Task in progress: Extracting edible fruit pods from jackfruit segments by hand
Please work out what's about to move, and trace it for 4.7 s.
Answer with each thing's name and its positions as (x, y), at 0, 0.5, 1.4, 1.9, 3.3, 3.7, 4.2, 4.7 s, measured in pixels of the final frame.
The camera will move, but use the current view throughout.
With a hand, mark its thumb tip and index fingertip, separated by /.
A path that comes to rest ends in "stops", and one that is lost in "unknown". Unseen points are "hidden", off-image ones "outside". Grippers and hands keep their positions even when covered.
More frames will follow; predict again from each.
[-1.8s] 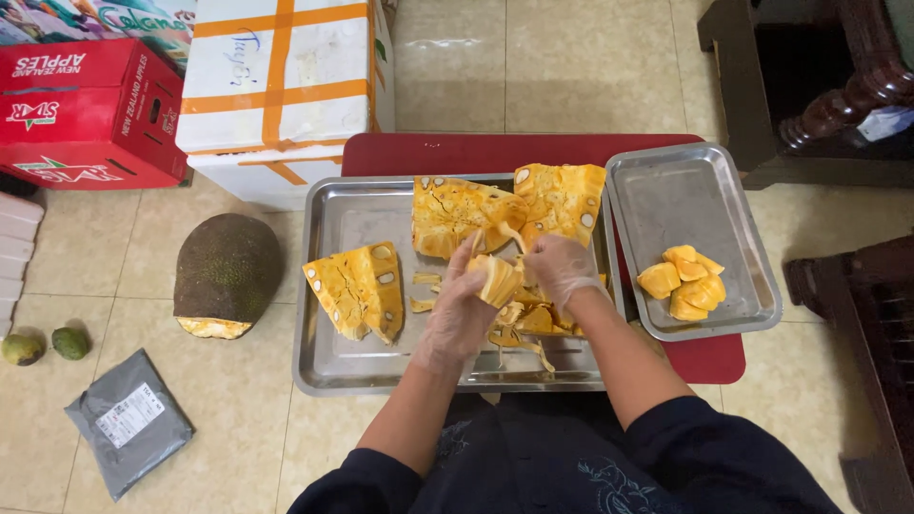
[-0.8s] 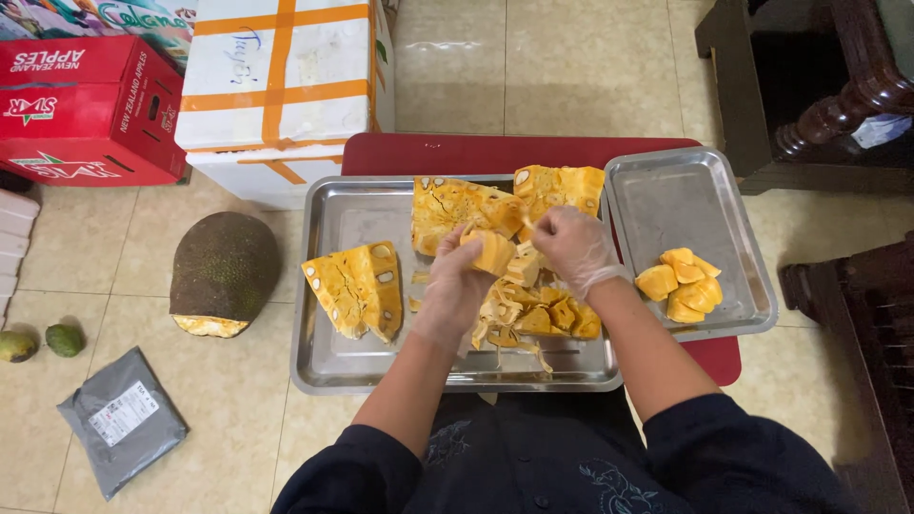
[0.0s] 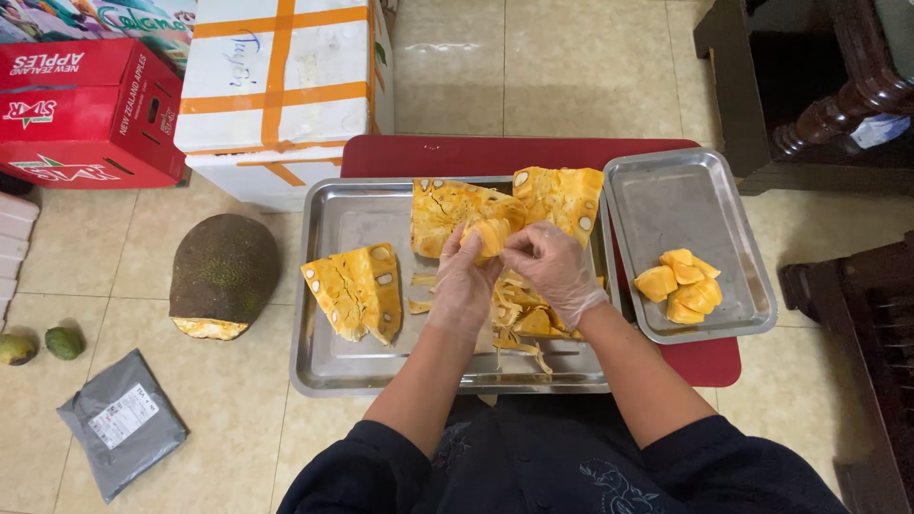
yellow jackfruit pod with cut seed: (486, 237) (487, 232) (489, 233) (491, 236) (486, 263) (477, 262) (473, 283) (461, 268)
left hand: (475, 234)/(465, 224) (479, 231)/(466, 219) (483, 233)/(467, 218) (490, 239)/(467, 221) (467, 257)/(467, 217) (463, 252)/(484, 227) (455, 263)/(495, 236) (445, 250)/(476, 234)
right hand: (494, 253)/(508, 247) (502, 247)/(508, 243) (505, 247)/(509, 248) (509, 253)/(522, 255) (531, 261)/(540, 269) (498, 282)/(491, 250) (517, 246)/(497, 202) (509, 253)/(515, 256)

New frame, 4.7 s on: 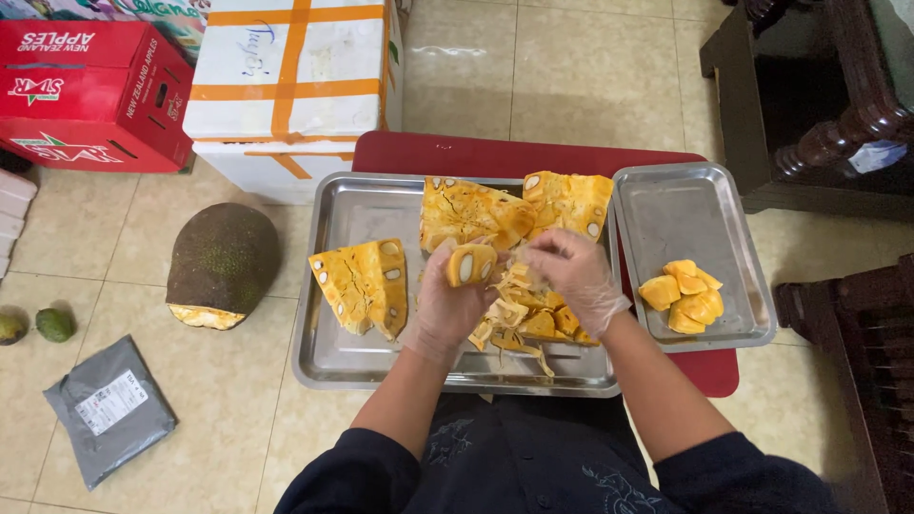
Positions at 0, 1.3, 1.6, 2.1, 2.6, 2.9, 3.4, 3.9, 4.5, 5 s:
left hand: (455, 246)/(485, 233) (481, 266)/(458, 221) (480, 262)/(454, 223) (456, 250)/(458, 233) (416, 240)/(449, 224) (462, 252)/(462, 233) (484, 268)/(481, 237) (492, 282)/(492, 246) (495, 288)/(499, 248) (499, 288)/(501, 252)
right hand: (519, 252)/(524, 255) (498, 278)/(505, 262) (495, 281)/(490, 271) (497, 281)/(506, 271) (515, 275)/(507, 275) (495, 257)/(503, 256) (495, 258)/(507, 251) (495, 267)/(505, 259) (498, 265)/(496, 255) (499, 263)/(498, 252)

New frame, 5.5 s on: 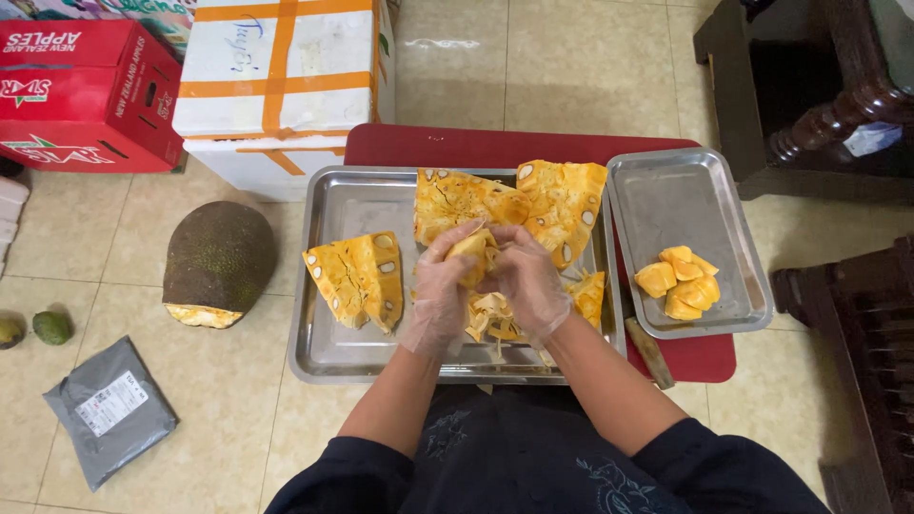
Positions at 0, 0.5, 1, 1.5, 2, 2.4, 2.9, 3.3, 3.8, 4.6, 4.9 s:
yellow jackfruit pod with cut seed: (473, 256) (473, 252) (472, 253) (476, 260) (476, 257) (475, 256) (476, 259) (472, 251) (479, 256) (426, 251) (430, 253)
left hand: (480, 261)/(476, 218) (472, 251)/(465, 218) (485, 259)/(477, 223) (496, 275)/(489, 234) (474, 252)/(467, 223) (477, 251)/(465, 222) (482, 256)/(476, 222) (475, 250)/(472, 216) (486, 256)/(482, 220) (411, 247)/(418, 214) (421, 252)/(416, 208)
right hand: (492, 267)/(487, 238) (497, 261)/(491, 237) (488, 249)/(497, 247) (493, 255)/(490, 244) (509, 261)/(489, 235) (506, 261)/(486, 235) (505, 274)/(493, 258) (493, 251)/(496, 253) (500, 257)/(514, 250) (496, 251)/(492, 247) (493, 258)/(500, 241)

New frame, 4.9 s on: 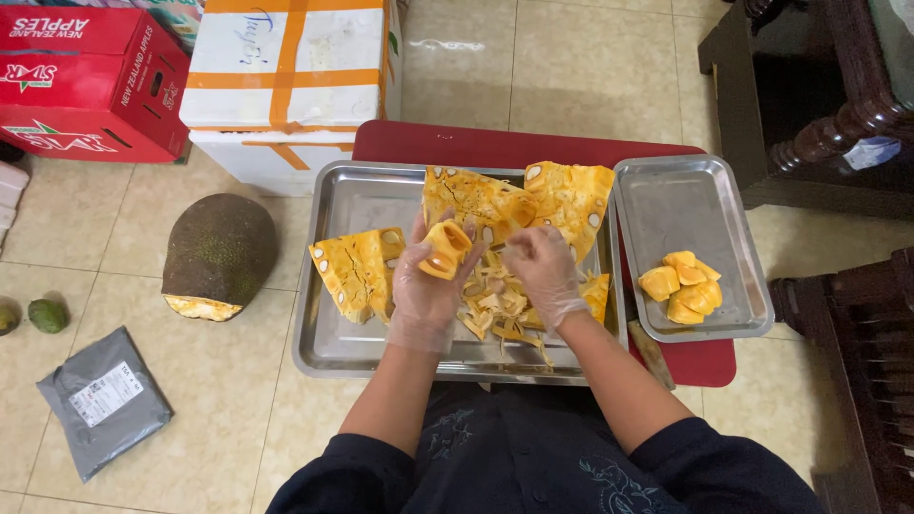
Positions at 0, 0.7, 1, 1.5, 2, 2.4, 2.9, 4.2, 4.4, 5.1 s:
yellow jackfruit pod with cut seed: (444, 250) (534, 280) (556, 273) (728, 235) (707, 246) (715, 232) stops
left hand: (431, 250)/(426, 206) (531, 298)/(513, 242) (562, 305)/(470, 212) (443, 256)/(406, 226) (429, 268)/(424, 248) (388, 270)/(376, 251) (478, 298)/(489, 282) (460, 304)/(467, 270) (464, 285)/(455, 283) (465, 282)/(464, 242)
right hand: (501, 258)/(508, 242) (531, 278)/(520, 248) (549, 282)/(541, 250) (713, 245)/(732, 224) (710, 273)/(716, 251) (723, 280)/(723, 250) (657, 247)/(650, 228) (527, 332)/(519, 338) (546, 267)/(547, 276) (529, 275)/(516, 232)

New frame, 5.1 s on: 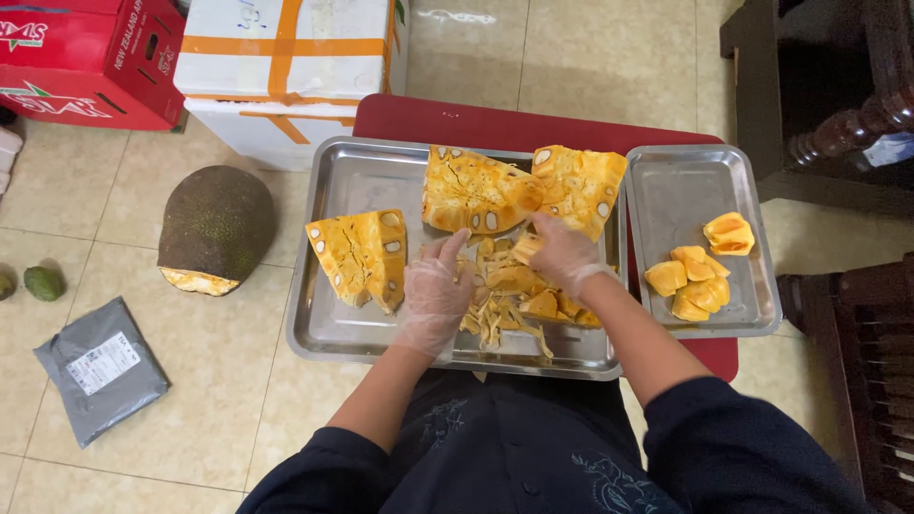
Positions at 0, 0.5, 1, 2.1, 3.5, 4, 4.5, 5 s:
yellow jackfruit pod with pale fibers: (528, 250) (535, 251) (516, 253) (511, 260) (519, 256) (527, 256) stops
left hand: (465, 271)/(466, 230) (505, 226)/(526, 228) (502, 243)/(496, 243) (505, 243)/(493, 249) (500, 235)/(502, 241) (498, 235)/(512, 236) (527, 253)/(523, 228) (526, 256)/(526, 233)
right hand: (532, 267)/(520, 221) (548, 271)/(559, 195) (522, 258)/(529, 255) (531, 253)/(532, 249) (556, 253)/(558, 235) (557, 259)/(560, 244) (538, 250)/(536, 247) (546, 257)/(545, 253)

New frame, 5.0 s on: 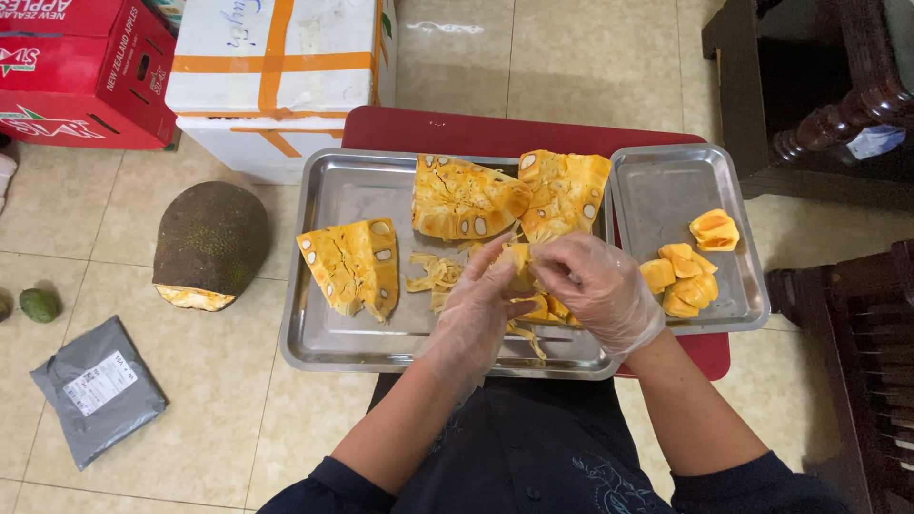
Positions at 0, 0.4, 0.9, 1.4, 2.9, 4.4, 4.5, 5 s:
yellow jackfruit pod with pale fibers: (517, 263) (518, 265) (517, 267) (524, 265) (508, 281) (514, 299) (512, 303) (505, 274)
left hand: (512, 260)/(513, 237) (516, 264)/(511, 238) (521, 274)/(513, 246) (504, 262)/(505, 238) (485, 259)/(509, 264) (506, 265)/(525, 283) (506, 268)/(525, 285) (494, 283)/(494, 240)
right hand: (531, 260)/(529, 257) (534, 264)/(525, 265) (536, 255)/(533, 268) (568, 241)/(567, 245) (538, 279)/(525, 268) (557, 259)/(536, 257) (572, 243)/(549, 238) (538, 263)/(524, 256)

